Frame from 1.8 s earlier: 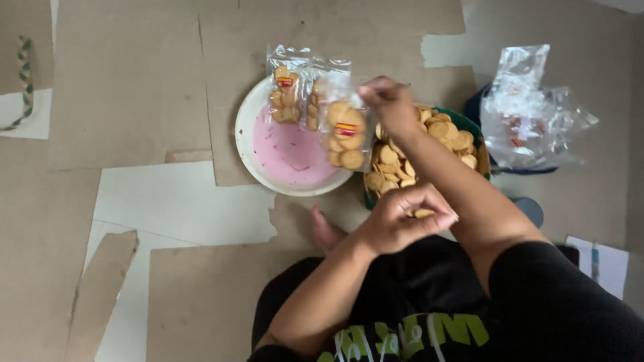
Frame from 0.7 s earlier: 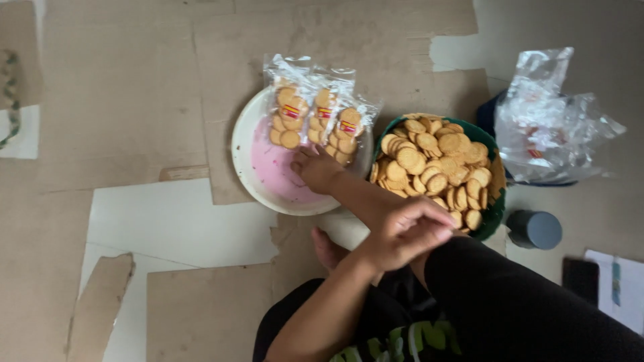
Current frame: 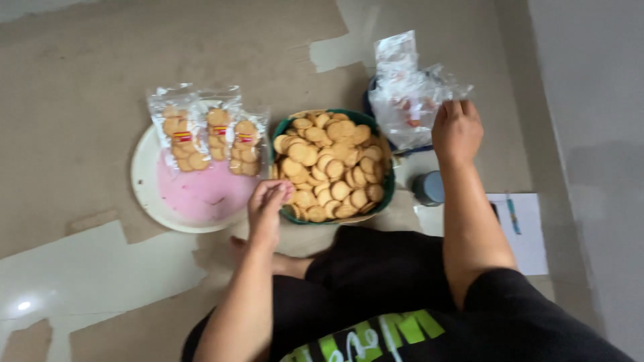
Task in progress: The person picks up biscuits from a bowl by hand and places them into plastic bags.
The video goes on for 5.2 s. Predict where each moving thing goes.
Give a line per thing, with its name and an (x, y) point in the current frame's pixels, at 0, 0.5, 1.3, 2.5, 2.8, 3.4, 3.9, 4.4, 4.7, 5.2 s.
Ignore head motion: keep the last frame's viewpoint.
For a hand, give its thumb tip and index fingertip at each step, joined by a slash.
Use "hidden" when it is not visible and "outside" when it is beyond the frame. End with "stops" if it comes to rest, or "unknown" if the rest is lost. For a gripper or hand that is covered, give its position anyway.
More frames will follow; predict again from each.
clear zip bag with red label: hidden hidden hidden (312, 212) (300, 217) (312, 225) (324, 181) (329, 196) (313, 228) (313, 221)
left hand: (283, 186)/(284, 182) (291, 206)/(298, 206) (296, 191)/(304, 190) (337, 211)/(294, 156) (297, 196)/(297, 160) (309, 203)/(326, 191) (302, 209)/(311, 185) (272, 188)/(286, 167) (325, 219)/(330, 197) (313, 199)/(326, 192)
right hand: (444, 110)/(445, 110) (384, 133)/(402, 111) (422, 116)/(438, 108) (331, 179)/(321, 181) (311, 184)/(309, 160) (327, 217)/(331, 207) (349, 167)/(347, 168) (353, 189)/(348, 192) (334, 212)/(336, 223) (328, 198)/(325, 206)

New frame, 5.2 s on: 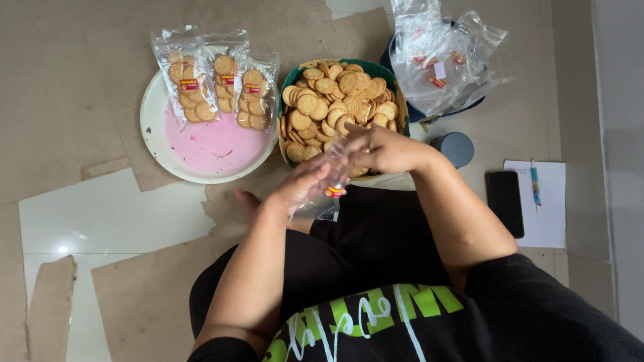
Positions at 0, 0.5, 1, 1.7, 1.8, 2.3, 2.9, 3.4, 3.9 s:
clear zip bag with red label: (328, 185) (314, 173) (309, 165) (311, 169) (312, 171) (319, 177) (320, 120) (330, 136) (295, 115)
round golden biscuit: hidden hidden hidden (356, 105) (356, 107) (337, 129) (312, 126) (316, 147) (278, 127)
left hand: (330, 163)/(343, 156) (296, 146)/(332, 150) (271, 135)/(323, 142) (281, 137)/(329, 148) (284, 138)/(330, 150) (297, 144)/(337, 160) (251, 137)/(307, 137) (325, 165)/(318, 155) (283, 136)/(287, 142)
right hand: (345, 161)/(341, 170) (353, 130)/(349, 99) (352, 135)/(352, 120) (358, 113)/(361, 101) (360, 112)/(359, 100) (345, 133)/(349, 113) (353, 121)/(359, 117) (366, 155)/(349, 144) (384, 123)/(382, 111)

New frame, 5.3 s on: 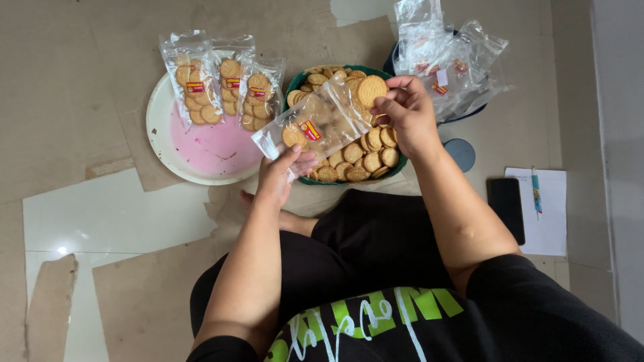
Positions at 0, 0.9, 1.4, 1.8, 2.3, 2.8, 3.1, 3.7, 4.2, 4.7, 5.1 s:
clear zip bag with red label: (311, 129) (311, 131) (316, 140) (319, 137) (323, 139) (324, 138) (325, 137) (342, 175) (332, 187) (333, 173) (338, 162)
round golden biscuit: (294, 137) (294, 137) (301, 139) (303, 138) (306, 138) (306, 134) (308, 133) (325, 184) (318, 198) (318, 196) (316, 192)
round golden biscuit: (372, 92) (368, 103) (365, 123) (347, 137) (333, 148) (327, 146) (325, 148) (347, 188) (337, 197) stops
left hand: (296, 145)/(295, 151) (297, 145)/(296, 150) (306, 148)/(302, 155) (310, 152)/(308, 155) (313, 152)/(311, 153) (308, 150)/(307, 154) (309, 147)/(306, 152) (293, 155)/(333, 167) (341, 190)/(343, 182) (334, 191)/(336, 183) (332, 187)/(337, 179)
right hand: (379, 99)/(389, 83) (376, 107)/(382, 88) (368, 120)/(365, 107) (348, 134)/(343, 121) (347, 159)/(341, 142) (349, 152)/(342, 138) (352, 149)/(343, 139) (372, 174)/(360, 168) (348, 183)/(344, 177) (344, 155)/(345, 149) (348, 142)/(355, 134)

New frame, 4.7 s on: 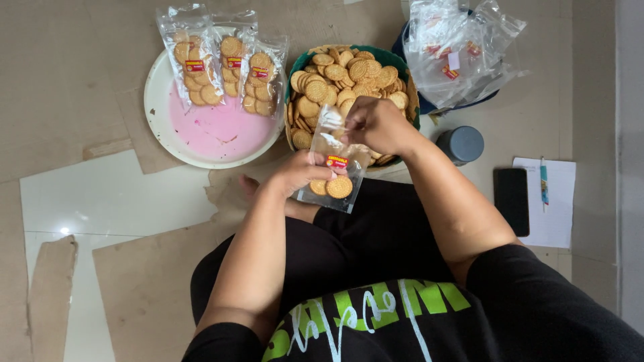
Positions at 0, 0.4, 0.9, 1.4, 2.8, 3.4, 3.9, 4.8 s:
clear zip bag with red label: (336, 161) (341, 149) (333, 111) (310, 102) (314, 114) (317, 120) (323, 125) (324, 122)
round golden biscuit: (320, 184) (318, 180) (301, 128) (276, 124) (277, 128) (282, 128) (290, 131) (290, 130)
round golden biscuit: (339, 186) (339, 184) (317, 143) (293, 139) (291, 145) (294, 147) (300, 149) (301, 148)
round golden biscuit: hidden hidden hidden hidden (375, 83) (366, 100) (351, 123) (340, 125)
left hand: (336, 180)/(339, 171) (334, 176)/(340, 167) (310, 133)/(318, 120) (277, 124)/(288, 112) (288, 128)/(291, 118) (293, 131)/(295, 119) (300, 135)/(305, 123) (300, 131)/(306, 122)
right hand: (347, 142)/(349, 135) (352, 129)/(359, 121) (364, 94)/(370, 92) (368, 134)/(381, 120) (379, 87)/(391, 71) (373, 96)/(379, 85) (352, 138)/(348, 111) (352, 133)/(351, 110)

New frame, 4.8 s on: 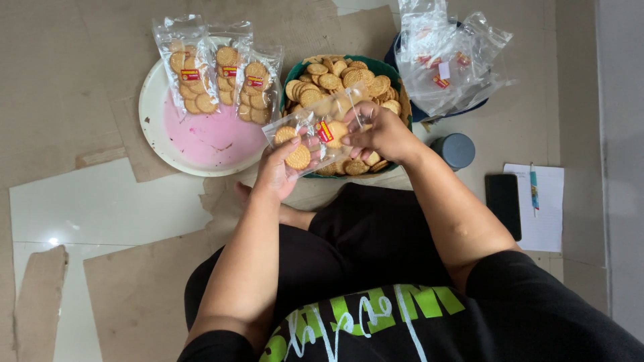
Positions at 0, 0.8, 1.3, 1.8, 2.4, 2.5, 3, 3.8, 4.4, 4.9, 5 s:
clear zip bag with red label: (320, 131) (321, 131) (323, 135) (324, 136) (325, 136) (325, 136) (314, 126) (301, 116) (306, 119) (309, 123) (309, 123)
round golden biscuit: (286, 138) (287, 137) (287, 138) (287, 139) (288, 141) (288, 141) (274, 137) (262, 135) (266, 134) stops
round golden biscuit: (297, 156) (297, 156) (297, 158) (299, 159) (301, 162) (301, 162) (291, 155) (280, 150) (284, 151) stops
round golden biscuit: (335, 134) (319, 133) (315, 136) (310, 134) (308, 134) (308, 134) (295, 128) (280, 123) (286, 124) (290, 126) (291, 126)
left hand: (296, 139)/(302, 131) (291, 130)/(301, 130) (289, 130)/(297, 136) (293, 132)/(298, 138) (310, 140)/(305, 139) (309, 141)/(304, 140) (292, 133)/(290, 134) (274, 128)/(278, 131) (280, 129)/(283, 131) (284, 133)/(286, 134) (284, 133)/(286, 135)
right hand: (347, 141)/(346, 119) (345, 141)/(341, 128) (343, 147)/(333, 125) (347, 149)/(335, 134) (352, 153)/(335, 132) (351, 155)/(333, 133) (369, 126)/(358, 110) (373, 139)/(375, 125) (374, 141)/(374, 130) (380, 91)/(389, 77) (376, 93)/(386, 78)

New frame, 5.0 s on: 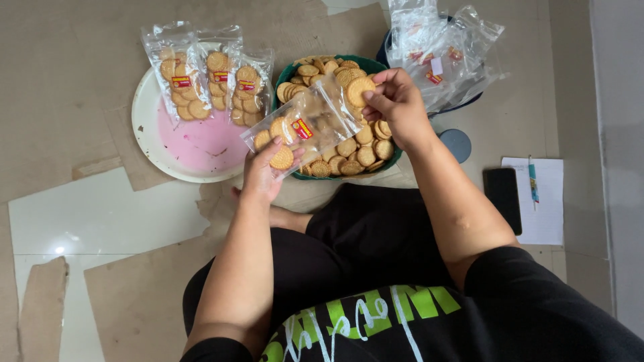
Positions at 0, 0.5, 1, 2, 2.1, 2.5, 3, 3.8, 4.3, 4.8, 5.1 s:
clear zip bag with red label: (302, 127) (304, 132) (311, 140) (314, 140) (314, 138) (315, 140) (316, 137) (319, 142) stops
round golden biscuit: (264, 141) (267, 142) (274, 144) (277, 145) (276, 143) (278, 145) stops
round golden biscuit: (281, 157) (284, 160) (289, 163) (291, 163) (291, 162) (292, 164) stops
round golden biscuit: (284, 130) (288, 133) (295, 138) (298, 137) (297, 136) (300, 138) (299, 136) (303, 139) stops
round golden biscuit: (361, 92) (352, 106) (335, 143) (330, 144) (331, 138) (326, 147) (324, 141) (313, 156) (312, 159) stops
left hand: (277, 138)/(279, 139) (283, 141)/(283, 142) (291, 143)/(289, 144) (296, 145)/(291, 142) (294, 144)/(291, 142) (296, 145)/(293, 143) (297, 144)/(293, 142) (300, 145)/(297, 141) (300, 149)/(295, 142) (304, 151)/(297, 140) (305, 155)/(296, 141)
right hand: (367, 94)/(376, 79) (357, 107)/(366, 89) (338, 137)/(330, 133) (340, 151)/(326, 132) (338, 145)/(332, 123) (339, 150)/(329, 134) (336, 147)/(336, 129) (344, 153)/(333, 141) (348, 157)/(335, 143) (351, 157)/(331, 137) (354, 162)/(333, 147)

